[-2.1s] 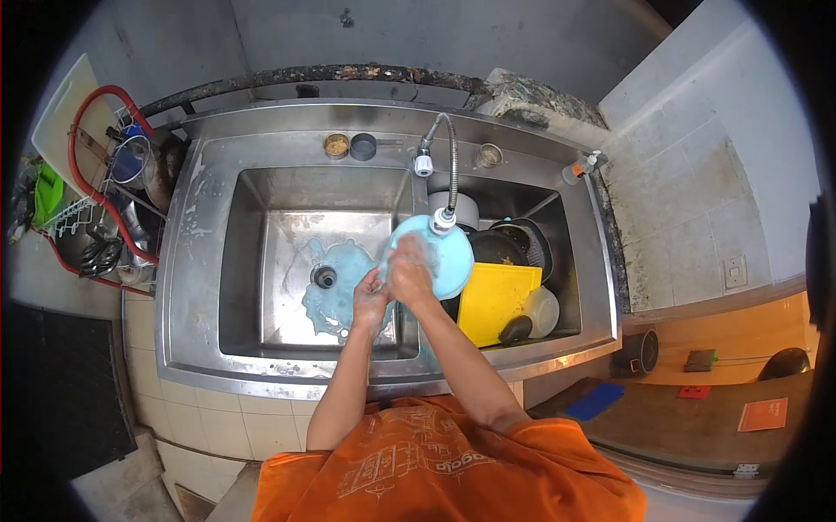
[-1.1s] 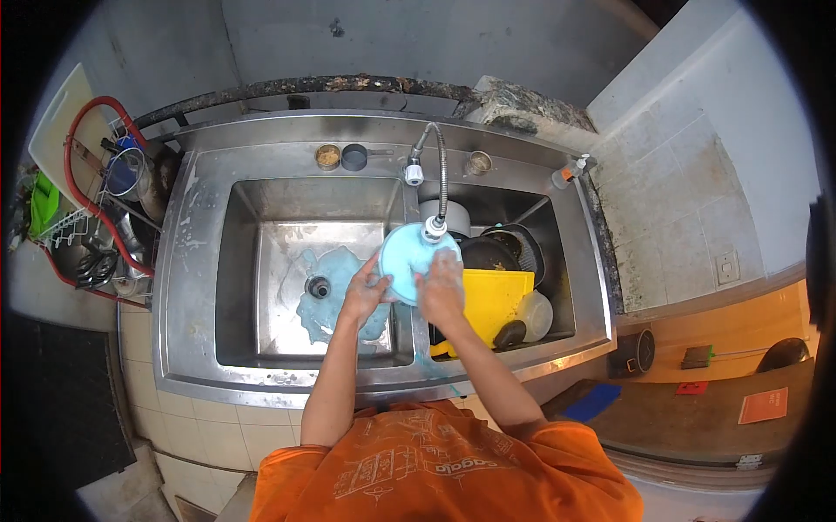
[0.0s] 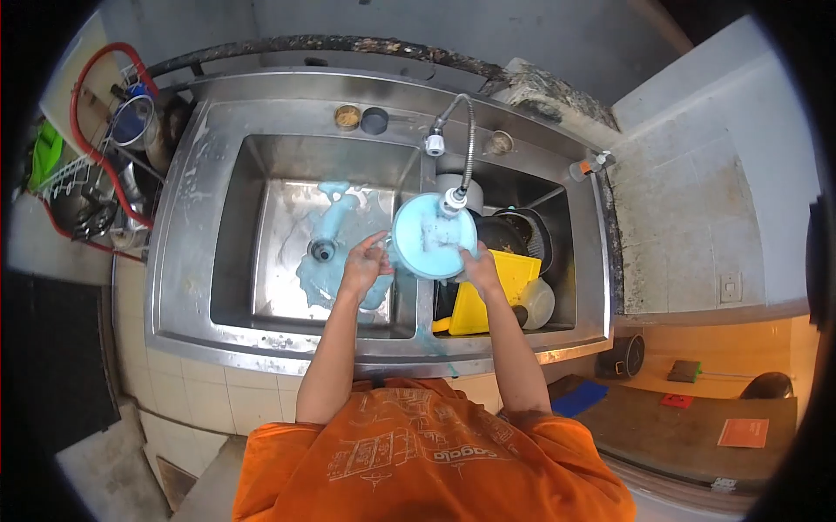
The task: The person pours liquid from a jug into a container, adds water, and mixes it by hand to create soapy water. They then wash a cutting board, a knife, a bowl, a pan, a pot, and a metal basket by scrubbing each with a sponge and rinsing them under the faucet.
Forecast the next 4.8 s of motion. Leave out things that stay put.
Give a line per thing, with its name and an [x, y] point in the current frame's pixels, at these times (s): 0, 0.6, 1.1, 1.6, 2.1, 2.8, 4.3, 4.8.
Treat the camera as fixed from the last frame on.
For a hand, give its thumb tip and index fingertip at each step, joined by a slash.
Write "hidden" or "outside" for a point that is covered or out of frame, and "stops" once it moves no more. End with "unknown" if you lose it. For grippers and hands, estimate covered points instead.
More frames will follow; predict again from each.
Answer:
round plastic soap tub: [431, 238] [414, 241] [421, 239] [413, 237] [406, 239] [413, 235] [601, 275] [615, 269]
yellow-green sponge: hidden hidden hidden [427, 234] [451, 227] [435, 250] [435, 250] [560, 258]
flexible metal faucet hose with spray head: [472, 144] [472, 144] [472, 144] [472, 144] [472, 144] [472, 144] [528, 154] [513, 162]
left hand: [383, 248]/[385, 234] [359, 287]/[361, 271] [412, 279]/[391, 258] [407, 276]/[389, 254] [382, 257]/[387, 238] [382, 245]/[384, 228] [545, 173]/[538, 181] [531, 189]/[524, 190]
right hand: [463, 245]/[471, 237] [435, 256]/[439, 233] [432, 256]/[430, 230] [411, 254]/[414, 233] [438, 212]/[446, 207] [445, 231]/[467, 225] [609, 299]/[611, 293] [608, 262]/[623, 254]

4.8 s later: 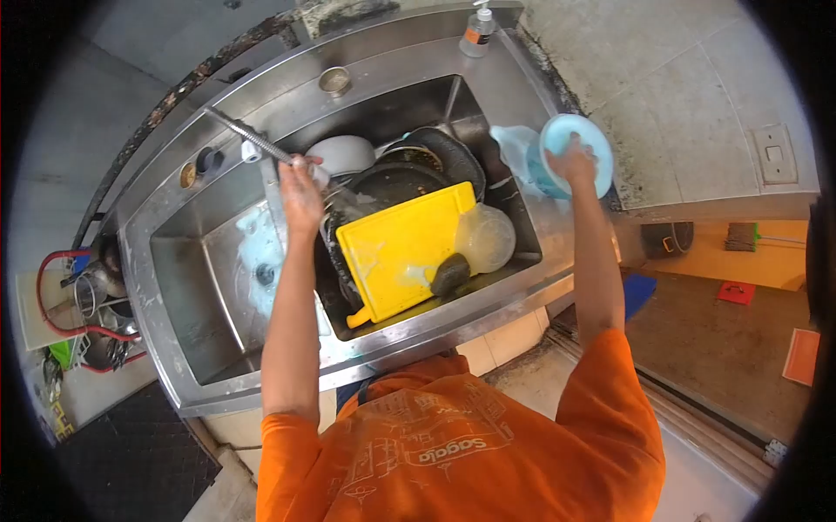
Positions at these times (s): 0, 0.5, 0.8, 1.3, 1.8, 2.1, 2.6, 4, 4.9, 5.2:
yellow-green sponge: [424, 205] [584, 147] [576, 144] [570, 165] [492, 187] [486, 210] [481, 202] [368, 266] [333, 312] [333, 253]
dark mesh scouring pad: hidden [566, 157] [568, 149] [571, 136] [504, 159] [528, 157] [477, 217] [352, 272] hidden hidden
flexible metal faucet hose with spray head: [264, 145] [252, 130] stops
small dark cup: [449, 274] [449, 274] [449, 274] [449, 274] [449, 274] [449, 274] hidden [349, 305] [252, 312] [269, 314]
left hand: [300, 159]/[304, 161] [372, 246]/[359, 232] [437, 282]/[427, 260] [449, 257]/[441, 238] [492, 190]/[491, 181] [470, 221]/[473, 206] [457, 244]/[451, 220] [366, 310]/[355, 279] [232, 313]/[250, 296] [242, 307]/[263, 302]
right hand: [553, 155]/[576, 132] [589, 149]/[596, 144] [561, 156]/[578, 142] [568, 132]/[577, 123] [512, 153]/[509, 146] [527, 154]/[524, 152] [469, 211]/[475, 206] [345, 292]/[340, 272] [251, 355]/[242, 342] [280, 292]/[283, 282]

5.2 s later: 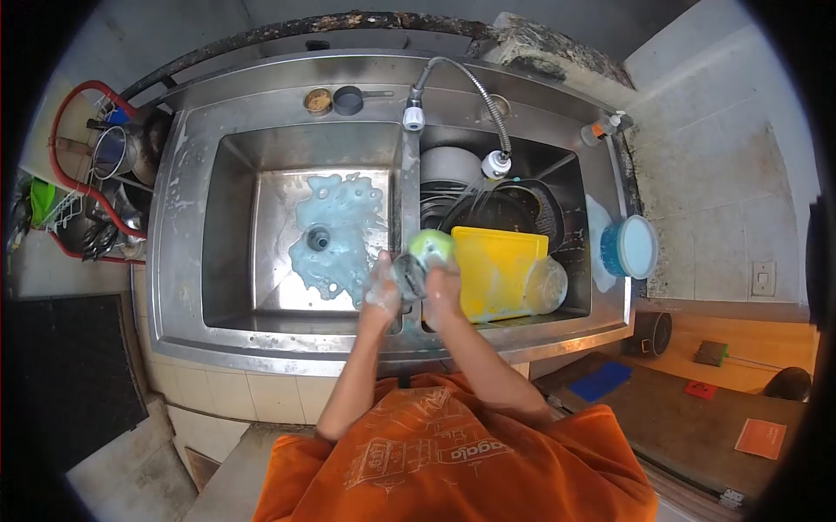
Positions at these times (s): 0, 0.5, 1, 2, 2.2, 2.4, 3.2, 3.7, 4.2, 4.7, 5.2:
yellow-green sponge: [431, 248] [414, 260] [486, 281] [565, 285] [571, 284] [600, 280] [568, 300] [564, 239] [521, 276] [535, 253] [562, 240]
dark mesh scouring pad: hidden [405, 275] [475, 292] [555, 292] [561, 291] [594, 281] [563, 301] hidden hidden hidden hidden
small dark cup: [409, 275] [383, 266] [365, 294] hidden hidden hidden hidden hidden hidden hidden [410, 304]
translucent plastic bowl: [545, 284] [545, 284] [545, 284] [540, 282] [538, 283] [557, 240] [475, 195] [549, 258] [510, 251] stops
left hand: [393, 256]/[396, 262] [383, 251]/[365, 242] [371, 299]/[369, 287] [559, 277]/[536, 267] [556, 279]/[540, 268] [578, 265]/[579, 253] [468, 199]/[461, 187] [557, 244]/[546, 225] [518, 232]/[512, 224] [526, 229]/[517, 218] [545, 251]/[539, 218]
right hand: [431, 259]/[431, 252] [404, 274]/[404, 270] [483, 296]/[484, 288] [561, 291]/[561, 290] [569, 285]/[568, 284] [601, 276]/[594, 275] [572, 296]/[569, 288] [559, 250]/[564, 238] [530, 270]/[527, 267] [536, 261]/[535, 260] [560, 246]/[546, 231]

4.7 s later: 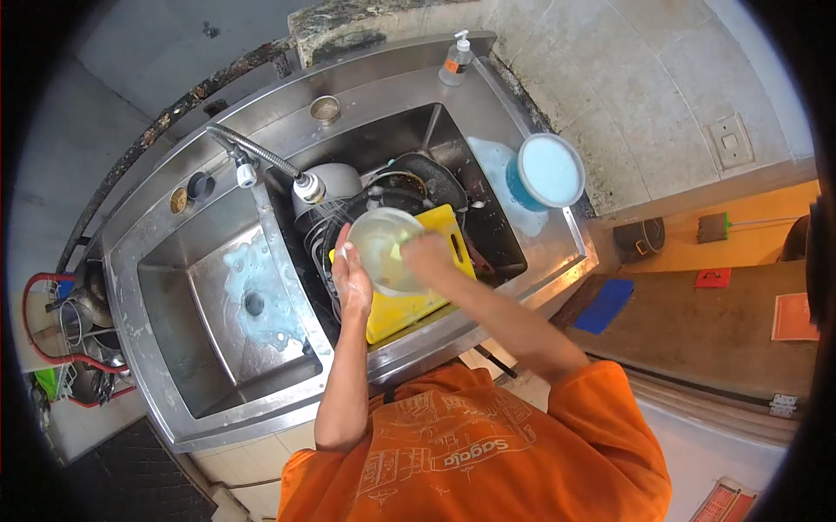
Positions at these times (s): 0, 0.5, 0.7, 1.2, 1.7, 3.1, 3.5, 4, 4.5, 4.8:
yellow-green sponge: [401, 248] [403, 230] [401, 229] [384, 242] [322, 308] [504, 269] [547, 168] [282, 329] [272, 345] [222, 273]
dark mesh scouring pad: hidden hidden hidden hidden hidden [501, 276] [396, 302] [281, 325] [270, 349] [221, 270]
translucent plastic bowl: [388, 251] [383, 260] [386, 264] [357, 258] [347, 253] [251, 290] stops
yellow cutting board: [411, 278] [411, 278] [411, 278] [411, 278] [411, 278] [409, 268] [386, 274] [302, 337] [276, 316] [269, 313]
left hand: [352, 243]/[351, 228] [368, 262]/[344, 232] [330, 253]/[344, 249] [299, 267]/[329, 266] [283, 269]/[310, 275] [388, 245]/[362, 242] [333, 284]/[311, 291] [258, 375]/[267, 383] [249, 366]/[266, 375] [250, 363]/[264, 371]
right hand: [405, 257]/[407, 254] [397, 241]/[384, 228] [411, 232]/[398, 219] [362, 267]/[366, 241] [330, 309]/[303, 291] [505, 262]/[506, 253] [556, 181]/[562, 169] [302, 338]/[287, 330] [277, 339]/[267, 333] [233, 284]/[223, 278]

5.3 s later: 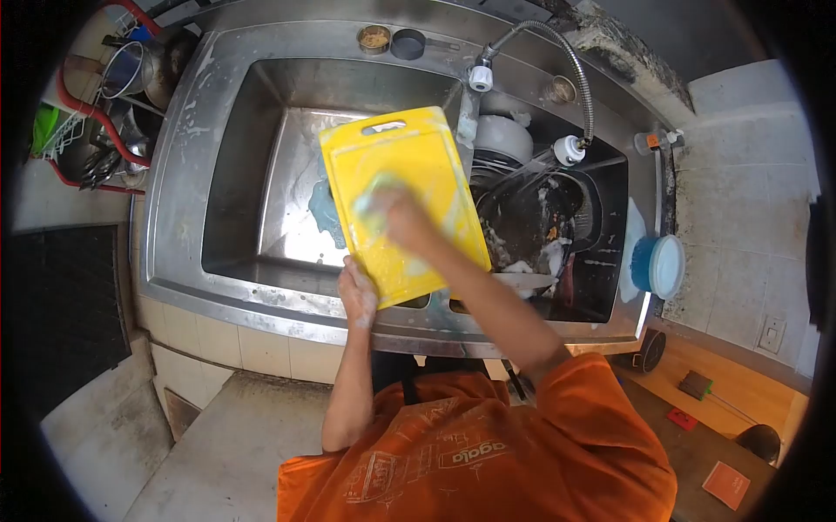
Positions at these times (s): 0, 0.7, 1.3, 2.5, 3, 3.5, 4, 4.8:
yellow-green sponge: [376, 201] [459, 184] [459, 192] [465, 234] [469, 230] [467, 210] [405, 175] [521, 204]
dark mesh scouring pad: [381, 198] [471, 180] hidden [454, 255] [461, 248] [475, 214] [490, 213] [517, 210]
yellow cutting board: [402, 206] [408, 207] [423, 210] [469, 224] [469, 224] [452, 225] [431, 228] [424, 191]
left hand: [350, 258]/[361, 265] [366, 257]/[370, 259] [376, 257]/[379, 263] [448, 248]/[439, 243] [449, 228]/[455, 221] [402, 246]/[397, 248] [381, 256]/[379, 259] [366, 237]/[368, 240]
right hand: [392, 223]/[376, 215] [465, 204]/[458, 191] [471, 215]/[459, 195] [460, 262]/[454, 221] [477, 230]/[461, 221] [475, 215]/[477, 196] [418, 192]/[404, 181] [500, 206]/[508, 193]

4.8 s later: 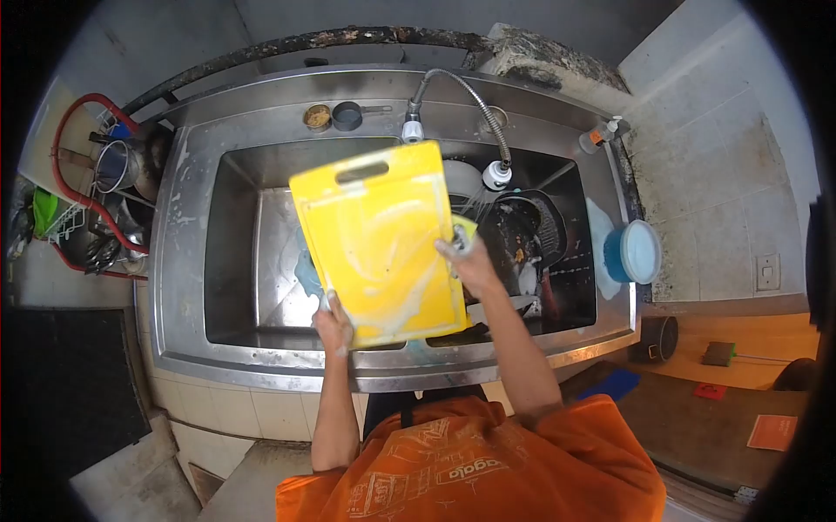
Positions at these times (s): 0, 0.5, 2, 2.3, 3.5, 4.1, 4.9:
yellow-green sponge: [462, 236] [405, 338] [463, 285] [375, 330] [528, 318] [519, 301] [527, 301]
dark mesh scouring pad: [460, 243] [408, 321] [475, 279] [383, 331] [534, 330] [529, 316] [531, 298]
yellow cutting board: [379, 245] [394, 284] [391, 299] [397, 301] [367, 258] [326, 268] [377, 249]
left hand: [336, 293]/[341, 296] [310, 295]/[326, 295] [318, 306]/[331, 318] [319, 308]/[332, 321] [366, 279]/[353, 282] [352, 297]/[351, 290] [528, 287]/[526, 283]
right hand: [442, 242]/[449, 229] [422, 334]/[404, 327] [445, 312]/[441, 299] [386, 334]/[372, 319] [535, 329]/[532, 319] [537, 317]/[539, 306] [533, 304]/[550, 292]

